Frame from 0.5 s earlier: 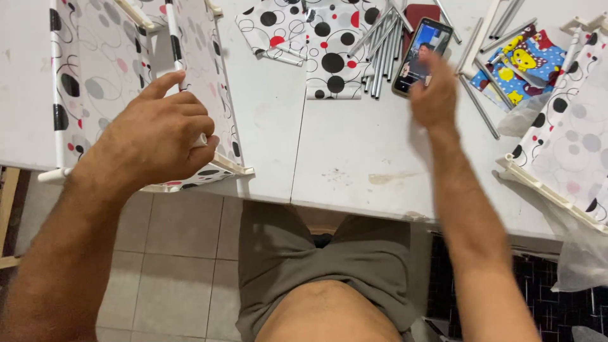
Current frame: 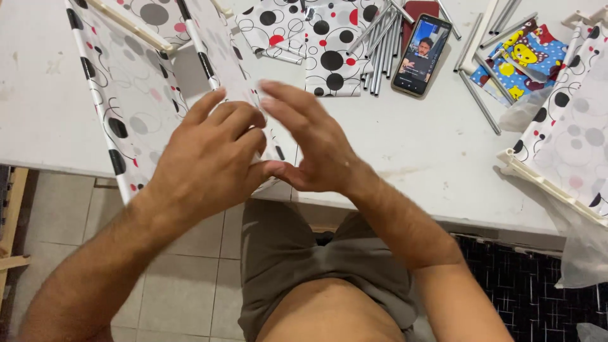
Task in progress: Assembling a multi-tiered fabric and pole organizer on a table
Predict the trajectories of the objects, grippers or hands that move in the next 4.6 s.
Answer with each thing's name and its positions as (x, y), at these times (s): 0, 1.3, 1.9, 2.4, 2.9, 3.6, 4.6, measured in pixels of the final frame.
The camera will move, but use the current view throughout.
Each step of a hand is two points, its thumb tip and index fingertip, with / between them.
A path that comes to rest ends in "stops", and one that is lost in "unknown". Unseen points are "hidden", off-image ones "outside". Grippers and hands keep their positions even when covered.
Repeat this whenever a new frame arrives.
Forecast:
polka-dot fabric organizer frame: (166, 100) (160, 136) (103, 181) (55, 153) (73, 194) (33, 113) (87, 155)
left hand: (287, 163)/(253, 146) (244, 241)/(217, 245) unknown
right hand: (267, 169)/(265, 107) (241, 239)/(257, 232) (255, 298)/(251, 286) (215, 240)/(205, 219) (200, 228)/(196, 212) (226, 318)/(267, 276) outside/(259, 303)

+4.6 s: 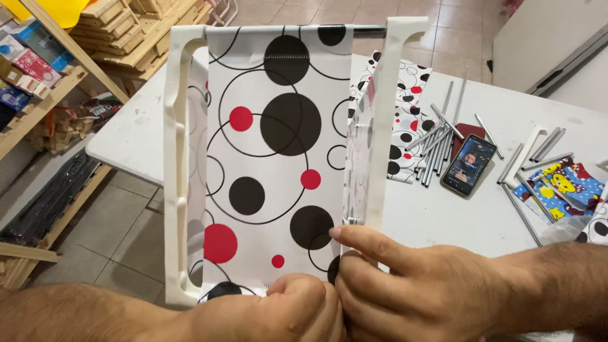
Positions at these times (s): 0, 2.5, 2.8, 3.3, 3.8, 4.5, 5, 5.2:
polka-dot fabric organizer frame: (280, 161) (272, 189) (279, 180) (278, 184) (277, 189) (255, 172) (281, 121) (296, 134)
right hand: (358, 307)/(354, 293) (335, 283)/(341, 281) (331, 284)/(342, 268) (330, 295)/(348, 288) (358, 304)/(334, 294) (320, 250)/(332, 243) (325, 281)/(356, 257) (333, 297)/(366, 284)

